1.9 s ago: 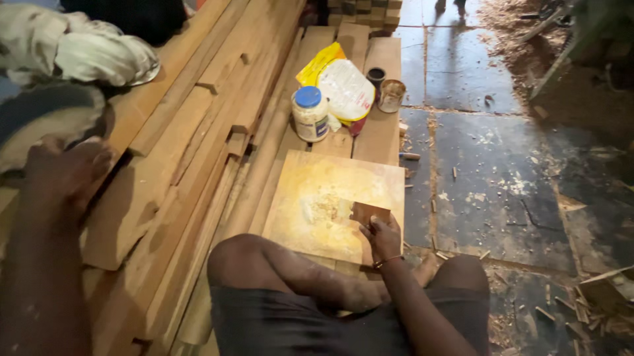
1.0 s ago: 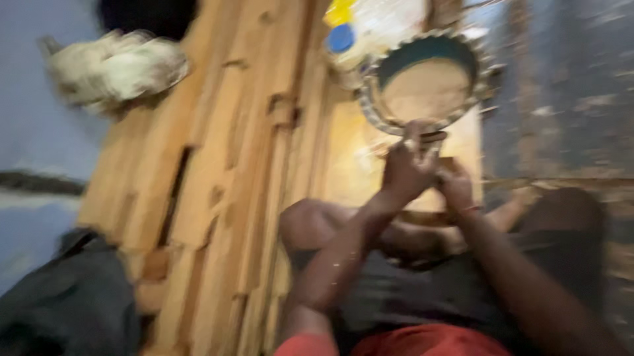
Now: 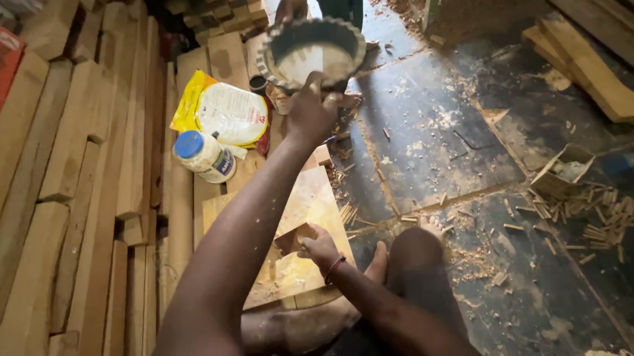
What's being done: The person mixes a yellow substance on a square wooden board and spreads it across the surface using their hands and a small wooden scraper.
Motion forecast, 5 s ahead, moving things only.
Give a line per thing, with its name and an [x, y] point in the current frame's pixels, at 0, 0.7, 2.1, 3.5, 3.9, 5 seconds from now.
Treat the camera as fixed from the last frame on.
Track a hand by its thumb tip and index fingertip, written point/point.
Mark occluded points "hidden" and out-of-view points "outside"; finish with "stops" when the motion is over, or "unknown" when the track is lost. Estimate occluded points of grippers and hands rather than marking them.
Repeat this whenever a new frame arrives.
small flat brown scraper: [295, 238] [294, 236] [279, 216] [187, 264] [201, 272] [215, 271]
lump of yellow putty: [271, 259] [271, 259] [271, 259] [214, 271] [215, 267] [228, 243]
left hand: [339, 93]/[328, 77] [293, 123]/[270, 89] [179, 236]/[176, 228] [190, 236]/[188, 229] [188, 239]/[186, 232] [173, 226]/[175, 220]
right hand: [302, 239]/[300, 226] [299, 234]/[297, 224] [279, 214]/[284, 205] [194, 261]/[190, 261] [214, 273]/[208, 272] [231, 290]/[218, 276]

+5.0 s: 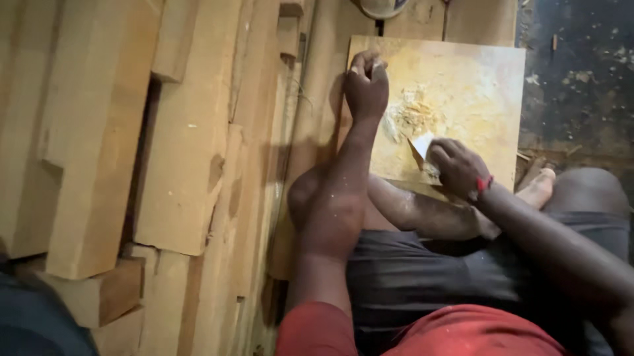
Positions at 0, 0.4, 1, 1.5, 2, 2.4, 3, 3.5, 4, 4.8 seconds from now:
small flat brown scraper: [422, 147] [420, 123] [425, 112] [426, 109] [428, 106] [422, 92] [426, 111] [408, 103] [427, 115] [429, 101]
lump of yellow putty: [413, 113] [415, 120] [418, 114] [425, 124] [422, 116] [437, 112] [428, 121] [419, 117] [427, 112] [432, 113]
left hand: [376, 64]/[376, 57] [381, 68]/[380, 62] [390, 70]/[388, 65] [396, 68]/[393, 63] [397, 68]/[395, 64] [393, 68]/[392, 66] [388, 58]/[385, 55] [388, 57]/[386, 54] [392, 60]/[389, 56] [403, 61]/[398, 58]
right hand: [436, 176]/[431, 156] [437, 125]/[432, 122] [435, 109]/[436, 107] [444, 105]/[443, 104] [437, 101]/[438, 101] [433, 87]/[416, 83] [443, 108]/[430, 109] [434, 109]/[412, 105] [455, 112]/[435, 117] [447, 99]/[432, 97]

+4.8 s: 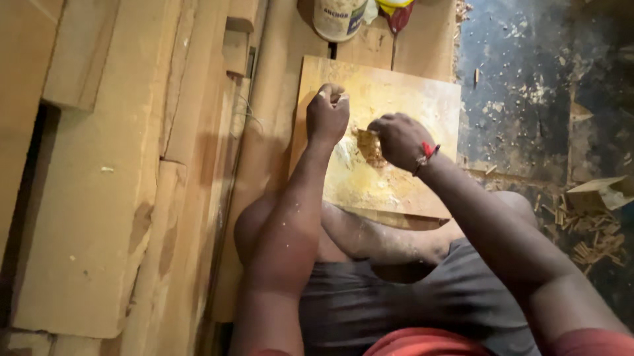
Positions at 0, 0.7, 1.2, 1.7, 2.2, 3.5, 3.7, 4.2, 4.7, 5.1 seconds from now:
small flat brown scraper: [368, 136] [441, 141] [410, 130] [389, 146] [371, 157] [400, 137] [410, 153] [407, 152] [402, 163] [406, 162]
left hand: [345, 94]/[341, 90] [351, 101]/[349, 95] [351, 97]/[346, 94] [360, 96]/[355, 92] [347, 101]/[343, 96] [360, 108]/[356, 102] [360, 106]/[355, 101] [357, 107]/[353, 102] [359, 109]/[354, 104] [366, 106]/[361, 101]
right hand: [384, 136]/[370, 133] [445, 141]/[448, 134] [408, 132]/[412, 125] [399, 143]/[397, 142] [390, 156]/[384, 153] [409, 138]/[407, 131] [421, 154]/[425, 152] [429, 169]/[410, 150] [407, 170]/[406, 170] [405, 180]/[393, 164]

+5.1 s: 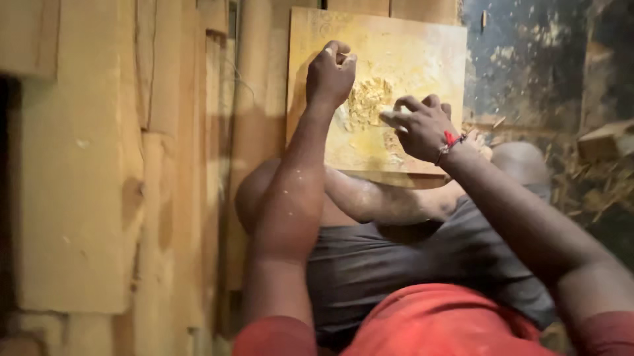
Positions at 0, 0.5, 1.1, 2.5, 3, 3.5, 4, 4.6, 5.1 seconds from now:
small flat brown scraper: [396, 118] [388, 129] [390, 122] [380, 101] [394, 136] [390, 83] [396, 126] [393, 96] [419, 111]
left hand: [350, 59]/[344, 54] [343, 62]/[337, 57] [347, 66]/[340, 61] [337, 63]/[331, 58] [346, 54]/[339, 48] [348, 58]/[339, 52] [351, 54]/[342, 50] [352, 54]/[343, 49] [357, 54]/[346, 48]
right hand: [397, 137]/[383, 121] [390, 138]/[378, 121] [390, 134]/[377, 116] [383, 112]/[370, 101] [394, 145]/[380, 126] [387, 92]/[381, 84] [389, 131]/[379, 111] [401, 100]/[404, 96] [418, 115]/[414, 113]

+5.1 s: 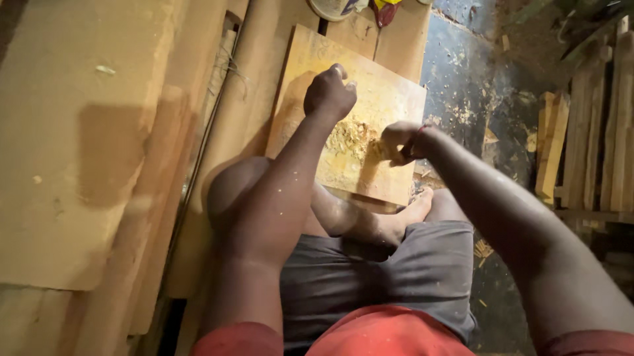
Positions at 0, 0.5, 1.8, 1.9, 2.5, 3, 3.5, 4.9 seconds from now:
small flat brown scraper: [384, 150] [368, 149] [384, 138] [386, 128] [378, 126] [367, 125] [386, 139] [383, 146]
lump of yellow putty: [351, 138] [345, 137] [360, 115] [362, 122] [365, 123] [354, 125] [356, 127] [370, 119]
right hand: [383, 154]/[379, 151] [366, 154]/[357, 134] [382, 145]/[372, 133] [381, 134]/[376, 125] [381, 124]/[385, 130] [370, 129]/[376, 132] [377, 147]/[369, 131] [381, 147]/[372, 133]

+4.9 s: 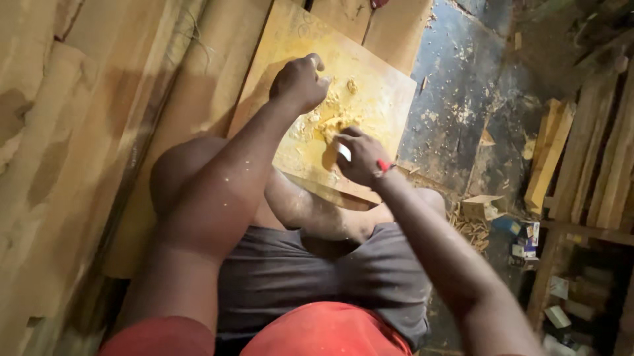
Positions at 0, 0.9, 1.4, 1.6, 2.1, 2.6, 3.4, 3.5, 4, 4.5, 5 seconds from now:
small flat brown scraper: [343, 150] [354, 109] [360, 131] [346, 143] [331, 127] [340, 131] [350, 147] [350, 139] [345, 95] [356, 138] [358, 126]
lump of yellow putty: [333, 121] [347, 119] [333, 128] [327, 132] [320, 121] [327, 120] [334, 116] [332, 118] [339, 124] [340, 132] [335, 126]
left hand: [327, 79]/[318, 67] [335, 67]/[321, 45] [325, 65]/[311, 40] [327, 69]/[313, 40] [316, 66]/[301, 39] [322, 66]/[307, 43] [326, 64]/[312, 43] [326, 64]/[311, 41] [328, 67]/[316, 47] [331, 63]/[317, 42] [331, 63]/[316, 42]
right hand: [340, 151]/[334, 135] [356, 100]/[362, 109] [359, 120]/[358, 118] [347, 127]/[346, 131] [335, 117]/[331, 111] [350, 147]/[342, 140] [354, 158]/[347, 140] [352, 146]/[344, 127] [339, 107]/[335, 96] [352, 135]/[350, 137] [359, 110]/[354, 123]

